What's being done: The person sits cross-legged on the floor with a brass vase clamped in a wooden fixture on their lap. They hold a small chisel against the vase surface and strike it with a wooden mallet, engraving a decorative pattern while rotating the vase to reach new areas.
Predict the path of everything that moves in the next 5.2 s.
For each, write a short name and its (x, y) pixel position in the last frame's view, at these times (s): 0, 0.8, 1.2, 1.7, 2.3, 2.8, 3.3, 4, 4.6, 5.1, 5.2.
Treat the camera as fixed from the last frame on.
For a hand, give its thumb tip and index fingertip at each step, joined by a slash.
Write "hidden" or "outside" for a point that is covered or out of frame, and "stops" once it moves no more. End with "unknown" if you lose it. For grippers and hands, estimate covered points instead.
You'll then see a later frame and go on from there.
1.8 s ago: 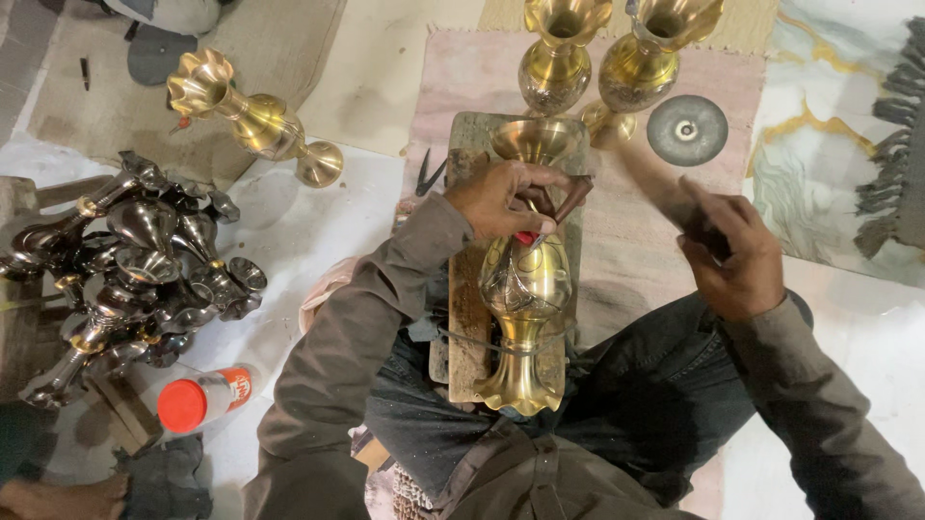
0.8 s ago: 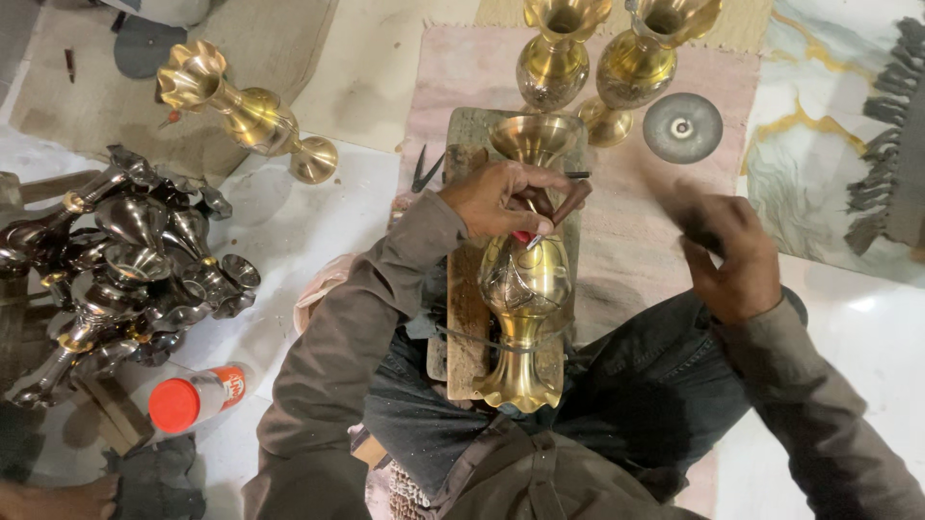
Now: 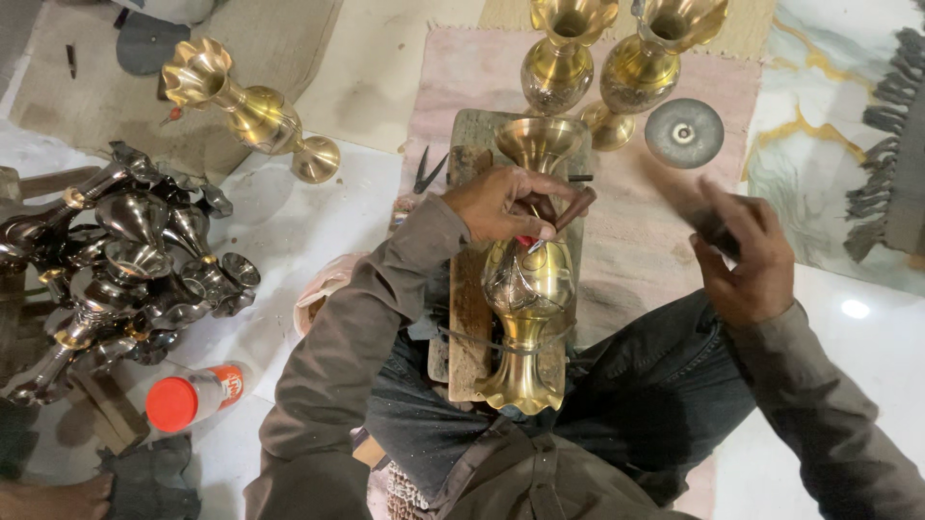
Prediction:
flat wooden mallet stick: (694, 205) (659, 203) (654, 204) (673, 187) (675, 146) (649, 120) (590, 146) (588, 136) (553, 113) (576, 130) (594, 129)
small metal chisel: (565, 217) (563, 217) (562, 218) (556, 215) (546, 210) (530, 208) (518, 210) (504, 218) (499, 223) (498, 230) (499, 232)
left hand: (554, 242)/(585, 198) (552, 240)/(574, 197) (550, 239)/(569, 195) (546, 235)/(568, 186) (539, 232)/(553, 184) (531, 231)/(522, 187) (523, 228)/(499, 184) (516, 236)/(491, 198) (509, 239)/(485, 205) (511, 246)/(485, 214) (515, 247)/(487, 218)
right hand: (699, 242)/(710, 186) (701, 242)/(689, 191) (700, 240)/(682, 191) (707, 225)/(690, 168) (682, 202)/(701, 136) (665, 174)/(669, 103) (654, 155)/(595, 123) (640, 133)/(564, 118) (621, 122)/(546, 84) (630, 124)/(539, 108) (635, 124)/(552, 117)

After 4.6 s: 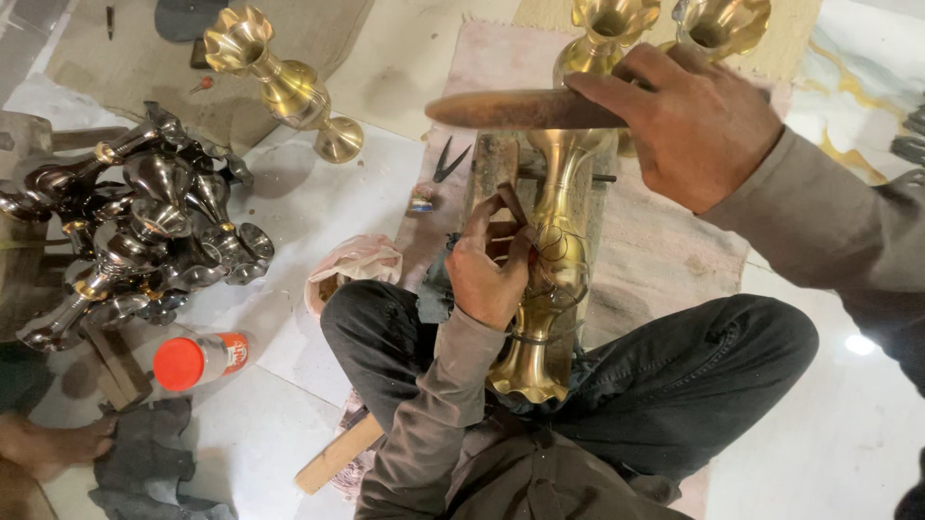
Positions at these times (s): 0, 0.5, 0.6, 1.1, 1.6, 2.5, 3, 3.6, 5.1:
flat wooden mallet stick: (585, 108) (607, 127) (626, 127) (661, 197) (655, 178) (663, 150) (660, 160) (662, 162) (677, 181)
small metal chisel: (519, 215) (518, 222) (518, 223) (527, 187) (557, 183) (563, 186) (568, 192) (571, 191) (578, 195)
left hand: (527, 231)/(506, 196) (528, 238)/(506, 205) (532, 239)/(508, 208) (540, 203)/(518, 163) (558, 206)/(546, 149) (561, 208)/(554, 152) (567, 215)/(562, 158) (568, 213)/(567, 158) (570, 217)/(576, 158)
right hand: (651, 124)/(582, 79) (661, 126)/(572, 102) (667, 126)/(585, 111) (696, 212)/(651, 178) (701, 210)/(670, 159) (699, 182)/(668, 134) (698, 194)/(665, 140) (697, 198)/(670, 142) (714, 219)/(695, 162)

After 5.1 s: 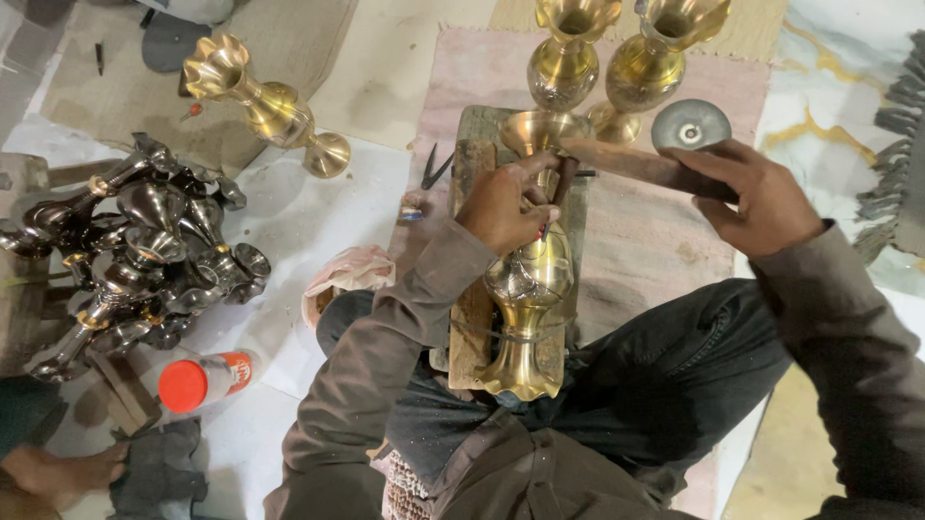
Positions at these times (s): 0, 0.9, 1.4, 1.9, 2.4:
flat wooden mallet stick: (658, 170) (684, 152) (698, 181) (671, 207) (673, 212)
small metal chisel: (561, 192) (566, 197) (570, 201) (574, 203) (578, 210)
left hand: (554, 214)/(556, 155) (565, 220)/(574, 159) (562, 223)/(577, 164) (561, 223)/(581, 174) (559, 229)/(586, 179)
right hand: (697, 206)/(672, 150) (691, 214)/(707, 151) (691, 228)/(709, 171) (697, 250)/(688, 192) (701, 252)/(694, 195)

